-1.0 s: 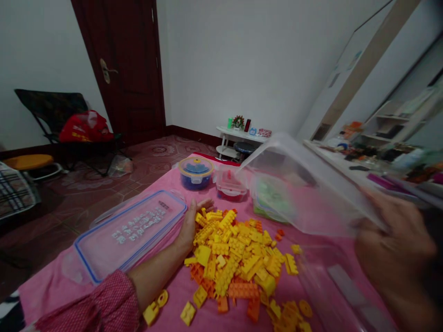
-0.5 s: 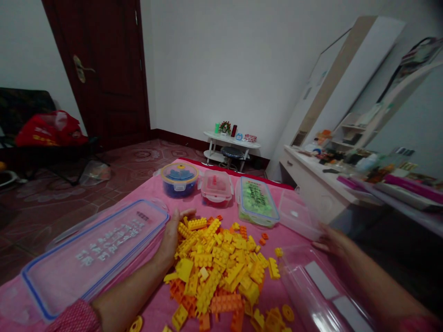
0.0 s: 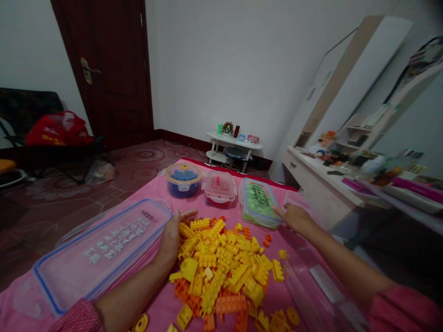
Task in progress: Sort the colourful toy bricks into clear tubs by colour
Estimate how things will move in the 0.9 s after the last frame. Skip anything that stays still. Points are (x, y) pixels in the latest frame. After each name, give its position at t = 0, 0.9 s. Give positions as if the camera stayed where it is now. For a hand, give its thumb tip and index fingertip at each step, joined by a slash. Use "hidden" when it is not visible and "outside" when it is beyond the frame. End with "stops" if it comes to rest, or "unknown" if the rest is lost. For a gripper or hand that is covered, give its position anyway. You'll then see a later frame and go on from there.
left hand: (178, 210)/(195, 213) (198, 221)/(208, 218)

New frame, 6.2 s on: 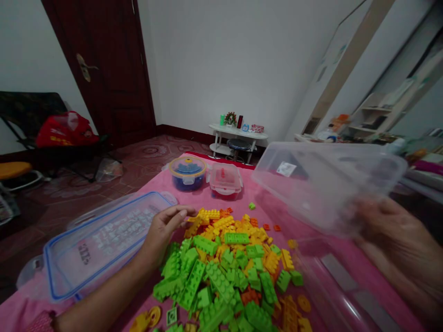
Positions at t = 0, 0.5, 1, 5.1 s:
clear rectangular tub with white label: (325, 184) (267, 185) (268, 190) (268, 190)
small clear square tub: (226, 185) (226, 185) (222, 181) (254, 183)
red-rimmed square lid: (226, 176) (226, 176) (222, 173) (145, 222)
left hand: (189, 212)/(194, 213) (193, 217)/(197, 219) (191, 217)/(196, 218) (185, 167)/(189, 167)
right hand: (341, 197)/(329, 202) (265, 200)/(264, 202) (235, 200)/(232, 184) (261, 187)/(261, 191)

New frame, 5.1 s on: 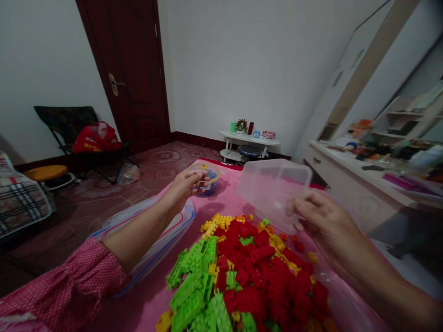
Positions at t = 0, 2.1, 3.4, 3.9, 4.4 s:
small clear square tub: (272, 192) (249, 185) (249, 185) (249, 185) hidden
round clear tub: (206, 184) (205, 183) (280, 261) (286, 254) (306, 228)
yellow-rimmed round lid: (206, 172) (132, 233) (145, 225) (145, 225) hidden
left hand: (205, 174)/(207, 174) (120, 224)/(122, 216) unknown
right hand: (280, 196)/(280, 200) (212, 195)/(205, 186) (327, 274)/(320, 279) (316, 290)/(321, 285) (341, 260)/(334, 260)

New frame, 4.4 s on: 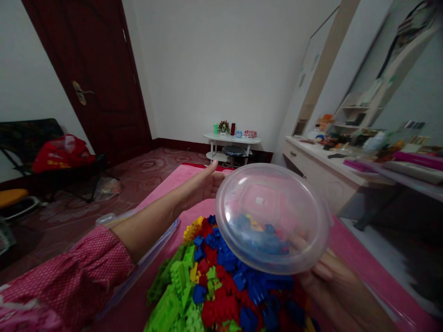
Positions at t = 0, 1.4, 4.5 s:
clear rectangular tub with white label: hidden (259, 197) (250, 184)
round clear tub: (273, 218) (194, 181) (194, 181)
pile of colourful toy bricks: (221, 281) (221, 281) (234, 269)
left hand: (218, 161)/(239, 180) (220, 198)/(224, 184) (186, 330)/(198, 304)
right hand: (299, 242)/(296, 243) (267, 220)/(267, 212) outside/(273, 310)

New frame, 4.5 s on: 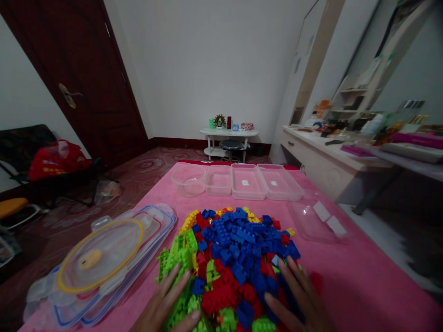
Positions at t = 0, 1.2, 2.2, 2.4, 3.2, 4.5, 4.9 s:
pile of colourful toy bricks: (228, 263) (233, 246) (234, 239) (235, 239) (233, 236) (237, 239) (235, 240)
left hand: (185, 324)/(193, 300) outside/(224, 300) (213, 190)/(206, 191) (225, 197)/(212, 192) (230, 218)/(225, 214) (219, 205)/(221, 205) (220, 210)/(221, 214)
right hand: outside/(268, 300) (245, 326)/(227, 315) (252, 200)/(256, 197) (246, 203)/(248, 194) (237, 181)/(237, 177) (249, 186)/(247, 186) (238, 180)/(239, 180)

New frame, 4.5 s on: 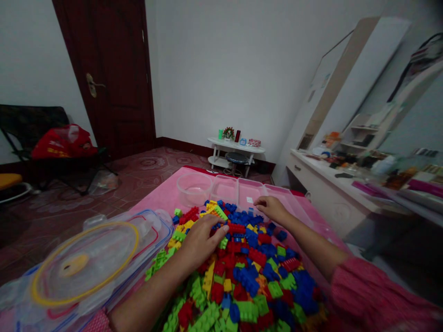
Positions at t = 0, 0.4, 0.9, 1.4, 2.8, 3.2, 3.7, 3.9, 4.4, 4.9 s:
pile of colourful toy bricks: (235, 266) (231, 263) (234, 276) (235, 273) (231, 286) (231, 281) (227, 280) (226, 286) (224, 272) (231, 268)
left hand: (227, 225)/(228, 225) (227, 231)/(226, 234) (228, 224)/(227, 214) (234, 215)/(220, 207) (152, 308)/(155, 270) (189, 263)/(200, 257) (200, 249)/(216, 258) (198, 252)/(214, 256) outside/(174, 321) outside/(245, 289)
right hand: (256, 207)/(254, 207) (244, 198)/(246, 198) (269, 227)/(273, 223) (258, 223)/(258, 231) outside/(311, 302) (281, 280)/(269, 260) (239, 246)/(237, 227) (221, 264)/(228, 219) outside (270, 263)/(263, 245)

